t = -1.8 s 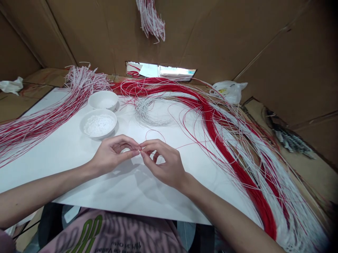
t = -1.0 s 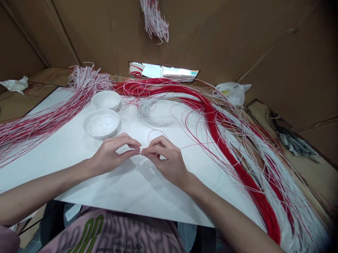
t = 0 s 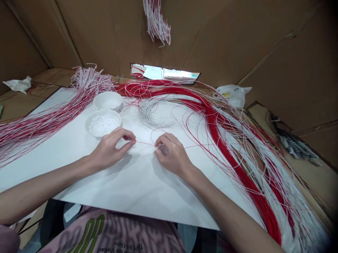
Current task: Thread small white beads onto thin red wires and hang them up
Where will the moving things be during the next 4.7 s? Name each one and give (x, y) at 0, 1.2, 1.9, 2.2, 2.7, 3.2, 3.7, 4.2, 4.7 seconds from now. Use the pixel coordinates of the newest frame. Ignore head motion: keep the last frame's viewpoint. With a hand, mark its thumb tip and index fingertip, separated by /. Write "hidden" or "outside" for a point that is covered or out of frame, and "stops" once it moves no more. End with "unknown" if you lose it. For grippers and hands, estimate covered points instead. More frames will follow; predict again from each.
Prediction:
thin red wire: (158, 129) (161, 131) (160, 133) (161, 133) (163, 134) (161, 132) (164, 134) (166, 134) (171, 132)
left hand: (133, 141)/(134, 140) (135, 144)/(136, 142) (134, 142)/(133, 140) (138, 146)/(136, 144) (140, 148)/(138, 146) (135, 143)/(133, 140) (137, 150)/(139, 148) (137, 151)/(141, 151) (136, 151)/(142, 145)
right hand: (161, 149)/(157, 149) (146, 153)/(145, 147) (145, 162)/(147, 157) (146, 152)/(146, 152) (145, 151)/(146, 150) (159, 148)/(156, 146) (145, 152)/(142, 153) (145, 152)/(143, 152) (149, 151)/(146, 153)

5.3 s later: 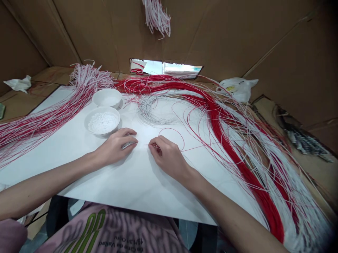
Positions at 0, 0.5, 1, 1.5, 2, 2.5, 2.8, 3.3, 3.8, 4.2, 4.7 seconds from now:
thin red wire: (173, 129) (173, 132) (169, 135) (180, 134) (184, 136) (172, 136) (169, 138) stops
left hand: (135, 144)/(139, 144) (135, 143)/(139, 146) (139, 143)/(138, 144) (149, 176)/(157, 173) (171, 191)/(174, 194) (137, 153)/(135, 148) (137, 156)/(135, 150) (137, 159)/(135, 153) (138, 160)/(135, 155) (138, 162)/(135, 156) (138, 163)/(135, 158)
right hand: (152, 145)/(150, 149) (149, 147)/(149, 149) (150, 148)/(147, 149) (154, 137)/(155, 140) (156, 137)/(156, 139) (149, 150)/(149, 151) (145, 156)/(143, 158) (146, 158)/(142, 160) (144, 159)/(142, 162) (143, 159)/(140, 163) (142, 160)/(139, 164)

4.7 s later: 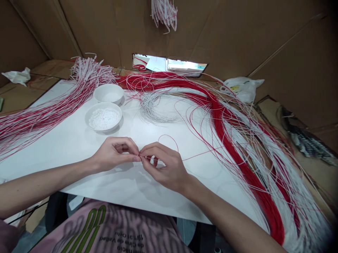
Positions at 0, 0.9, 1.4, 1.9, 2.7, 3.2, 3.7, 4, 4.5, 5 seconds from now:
thin red wire: (170, 136) (171, 135) (164, 126) (175, 131) (177, 133) (171, 136) stops
left hand: (140, 160)/(137, 156) (135, 153)/(142, 146) (130, 144)/(134, 139) (126, 145)/(133, 139) (132, 143)/(134, 143) (137, 151)/(136, 148) (136, 153)/(137, 151) stops
right hand: (144, 158)/(141, 161) (144, 153)/(141, 154) (160, 149)/(152, 143) (148, 147)/(146, 151) (147, 147)/(147, 150) (146, 154)/(143, 157) (145, 156)/(143, 160) (145, 156)/(143, 160) (143, 157)/(141, 159) (143, 157)/(140, 160)

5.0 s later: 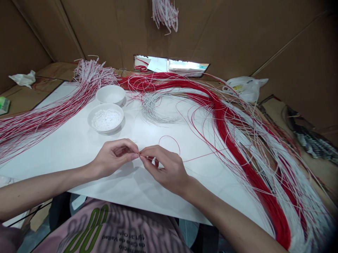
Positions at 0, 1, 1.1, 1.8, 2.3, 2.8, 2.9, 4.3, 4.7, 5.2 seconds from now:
thin red wire: (171, 137) (170, 128) (172, 131) (181, 132) (175, 135) (172, 135) stops
small white bead: hidden hidden hidden hidden (138, 150) (138, 154) (138, 154) hidden (139, 156) (139, 155)
left hand: (138, 155)/(137, 153) (134, 154)/(137, 153) (134, 153)/(138, 151) (129, 140)/(133, 141) (137, 151)/(136, 148) (138, 155)/(137, 151) (138, 155)/(137, 152) (135, 156)/(137, 155) (135, 159)/(139, 155) (134, 159)/(140, 155)
right hand: (145, 158)/(142, 160) (144, 156)/(140, 155) (143, 155)/(140, 157) (150, 147)/(149, 150) (149, 154)/(144, 154) (147, 156)/(142, 157) (147, 156)/(142, 157) (145, 159)/(140, 160) stops

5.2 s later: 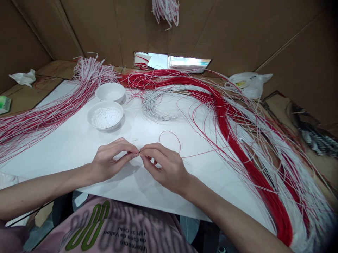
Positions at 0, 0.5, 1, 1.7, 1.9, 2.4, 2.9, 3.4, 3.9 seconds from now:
thin red wire: (172, 132) (172, 131) (166, 124) (177, 129) (177, 129) (174, 131) stops
left hand: (134, 156)/(140, 153) (135, 155)/(140, 153) (132, 149)/(136, 148) (133, 144)/(136, 142) (133, 143)/(136, 143) (136, 148)/(137, 146) (136, 151)/(137, 148) (136, 152)/(139, 150) (138, 153)/(138, 151)
right hand: (145, 156)/(140, 158) (144, 155)/(140, 154) (158, 149)/(149, 146) (148, 147)/(146, 149) (148, 148)/(146, 150) (148, 151)/(144, 151) (147, 152)/(143, 153) (147, 154)/(142, 155) (146, 154)/(141, 157)

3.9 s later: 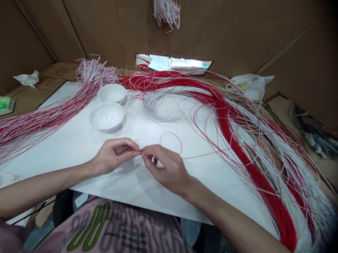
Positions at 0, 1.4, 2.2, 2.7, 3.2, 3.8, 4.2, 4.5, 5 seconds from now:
thin red wire: (174, 134) (173, 133) (179, 132) (182, 132) (181, 134) (179, 135) stops
left hand: (139, 154)/(139, 152) (137, 153)/(138, 154) (133, 145)/(137, 142) (133, 139)/(137, 139) (138, 148)/(138, 146) (138, 152)/(138, 148) (139, 152)/(138, 149) stops
right hand: (147, 156)/(142, 158) (145, 154)/(142, 156) (146, 151)/(145, 153) (150, 149)/(148, 152) (148, 151)/(146, 152) (148, 155)/(144, 155) stops

